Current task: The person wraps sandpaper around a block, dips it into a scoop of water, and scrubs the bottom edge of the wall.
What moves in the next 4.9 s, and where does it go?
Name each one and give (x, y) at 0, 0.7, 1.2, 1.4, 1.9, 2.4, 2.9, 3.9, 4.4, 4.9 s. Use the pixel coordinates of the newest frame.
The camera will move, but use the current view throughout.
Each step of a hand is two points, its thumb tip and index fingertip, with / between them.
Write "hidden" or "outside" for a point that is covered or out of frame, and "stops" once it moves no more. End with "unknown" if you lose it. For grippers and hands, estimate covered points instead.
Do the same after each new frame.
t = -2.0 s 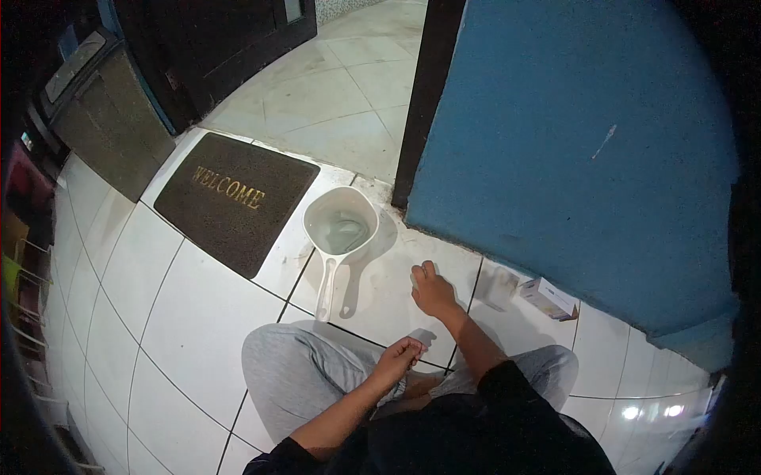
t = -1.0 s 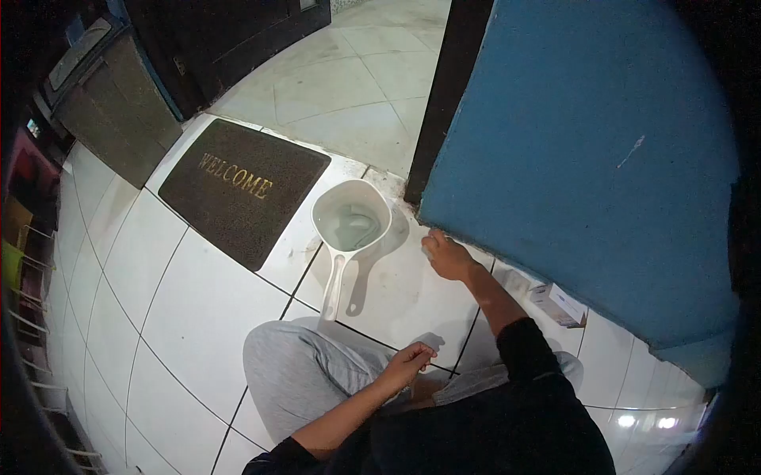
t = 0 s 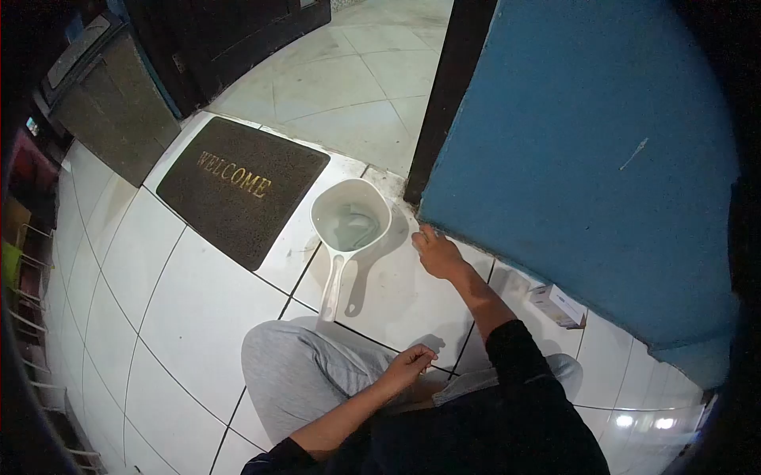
gray sandpaper-wrapped block: (419, 240) (431, 254) (428, 247) (428, 246) (426, 252) (426, 291) (407, 288) (380, 306) (373, 319) (395, 337)
left hand: (433, 354)/(436, 359) (433, 357)/(436, 361) (432, 357)/(438, 361) (436, 359)/(441, 363) (435, 360)/(440, 364) (438, 367)/(442, 369) (435, 373)/(441, 373) (436, 389)/(431, 390) (435, 395)/(436, 393) (435, 399)/(436, 396)
right hand: (424, 251)/(417, 238) (437, 266)/(428, 250) (434, 262)/(427, 247) (433, 262)/(427, 245) (427, 265)/(428, 251) (428, 303)/(426, 287) (412, 299)/(406, 284) (389, 322)/(378, 306) (382, 331)/(370, 319) (403, 352)/(390, 340)

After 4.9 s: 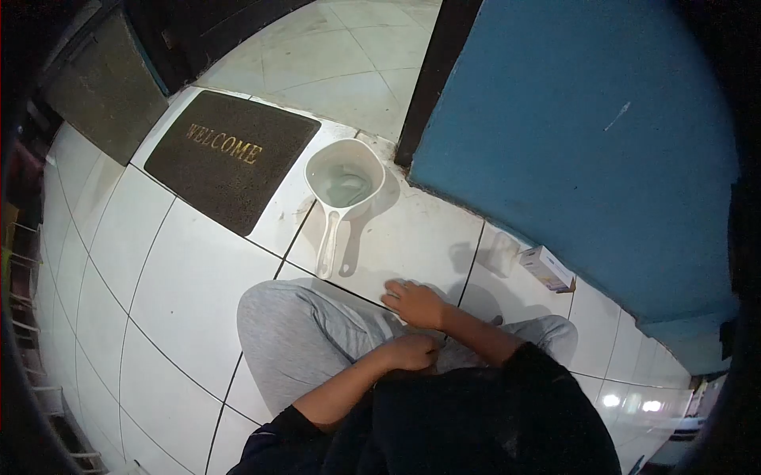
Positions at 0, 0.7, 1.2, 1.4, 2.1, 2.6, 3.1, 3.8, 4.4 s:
gray sandpaper-wrapped block: (391, 294) (386, 289) (438, 284) (436, 289) (454, 280) (436, 306) (438, 295) (459, 249) (453, 256)
right hand: (399, 310)/(386, 297) (394, 306)/(382, 294) (447, 299)/(437, 289) (444, 303)/(434, 292) (460, 296)/(449, 283) (444, 318)/(434, 307) (443, 314)/(434, 299) (462, 263)/(459, 246) (456, 272)/(451, 253)

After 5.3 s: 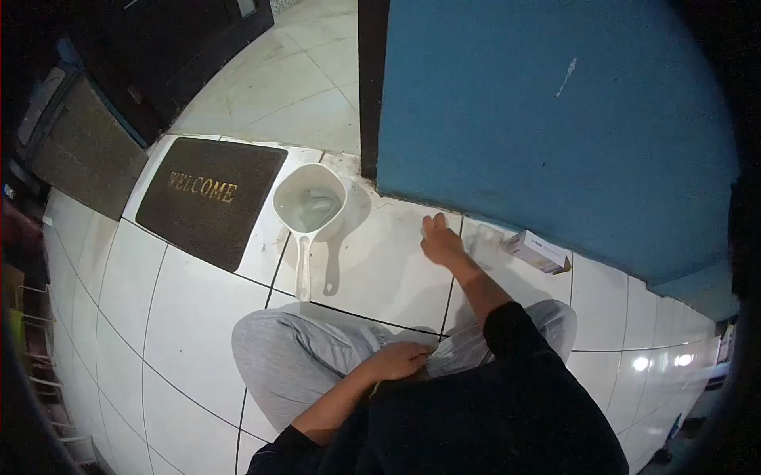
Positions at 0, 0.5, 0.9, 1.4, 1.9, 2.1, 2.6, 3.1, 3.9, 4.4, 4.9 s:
gray sandpaper-wrapped block: (427, 228) (424, 245) (416, 257) (412, 204) (407, 229) (405, 203) (430, 222) (438, 243) (455, 221) (452, 237) (450, 251)
right hand: (425, 242)/(427, 224) (423, 258)/(424, 240) (412, 271)/(418, 251) (407, 216)/(412, 199) (405, 240)/(408, 224) (402, 216)/(406, 198) (426, 232)/(434, 214) (434, 256)/(443, 237) (448, 226)/(459, 211) (445, 245)/(459, 230) (443, 255)/(457, 240)

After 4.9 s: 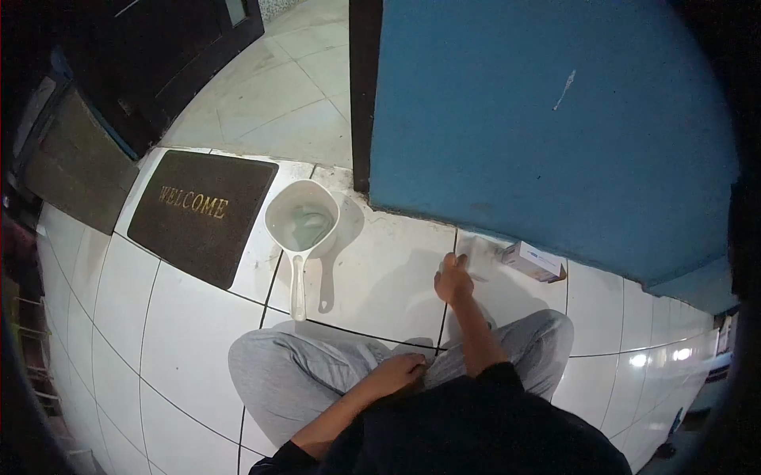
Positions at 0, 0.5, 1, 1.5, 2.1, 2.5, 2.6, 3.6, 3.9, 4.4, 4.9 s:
gray sandpaper-wrapped block: (445, 265) (449, 235) (449, 233) (447, 253) (445, 259) (450, 235) (447, 254) (450, 233) (446, 257) (433, 288) (467, 281)
left hand: (424, 368)/(423, 365) (423, 369)/(422, 363) (422, 367)/(423, 365) (425, 370)/(426, 364) (423, 369)/(425, 365) (423, 368)/(423, 363) (422, 369)/(421, 366) (423, 367)/(424, 363) (424, 369)/(421, 367) (419, 361)/(415, 364) (416, 352)/(417, 353)
right hand: (438, 269)/(452, 253) (442, 243)/(453, 228) (442, 240)/(454, 223) (439, 264)/(453, 245) (438, 268)/(452, 249) (443, 243)/(455, 227) (439, 265)/(449, 246) (444, 242)/(455, 224) (437, 268)/(449, 246) (443, 286)/(435, 282) (465, 300)/(462, 269)

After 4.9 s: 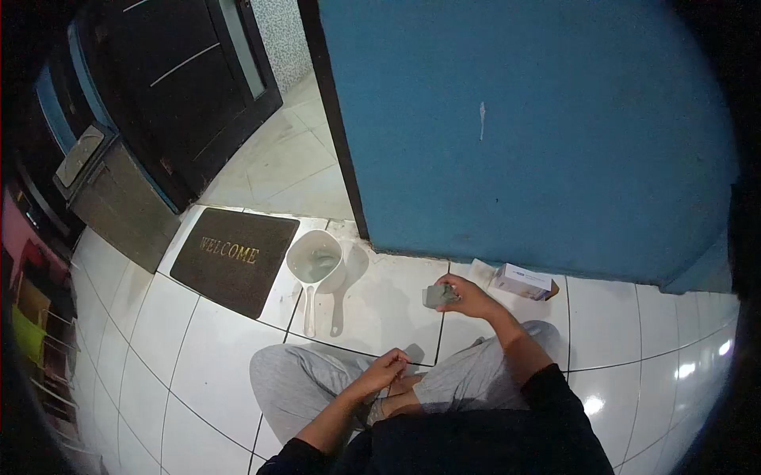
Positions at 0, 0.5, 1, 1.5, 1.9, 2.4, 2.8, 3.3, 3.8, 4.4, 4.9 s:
gray sandpaper-wrapped block: (440, 294) (414, 292) (400, 296) (412, 308) (438, 275) (440, 276) (445, 279) (447, 280) (447, 272) (446, 293) (446, 287)
left hand: (406, 362)/(408, 363) (400, 301)/(405, 291) (384, 291)/(396, 292) (415, 318)/(416, 296) (443, 290)/(447, 270) (440, 289)/(446, 267) (444, 290)/(448, 269) (444, 289)/(449, 271) (444, 281)/(449, 263) (444, 301)/(448, 284) (444, 296)/(449, 277)
right hand: (439, 310)/(437, 286) (426, 312)/(410, 305) (411, 339)/(407, 333) (470, 311)/(475, 298) (479, 285)/(480, 278) (493, 271)/(494, 262) (493, 270)/(495, 263) (491, 269)/(492, 262) stops

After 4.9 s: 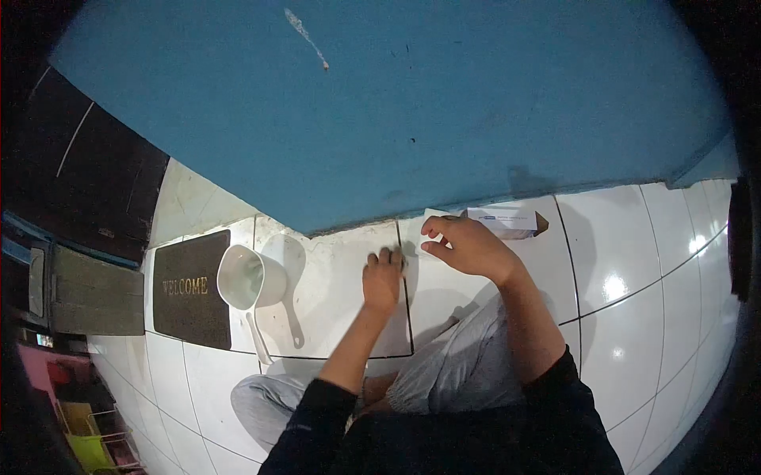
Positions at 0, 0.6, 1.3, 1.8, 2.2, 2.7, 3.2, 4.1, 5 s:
gray sandpaper-wrapped block: (396, 261) (397, 263) (397, 271) (396, 249) (392, 227) (385, 239) (350, 292) (349, 348) (353, 342)
left hand: (397, 273)/(395, 249) (397, 276)/(395, 251) (396, 278)/(392, 257) (396, 265)/(395, 239) (391, 236)/(393, 214) (388, 250)/(382, 227) (355, 296)/(347, 285) (337, 348)/(338, 330) (352, 357)/(339, 341)
right hand: (430, 246)/(431, 233) (429, 247)/(431, 233) (427, 250)/(430, 237) (426, 252)/(429, 239) (426, 250)/(429, 239) (425, 253)/(427, 240) (423, 260)/(427, 248) (366, 358)/(347, 332) (364, 348)/(358, 321)

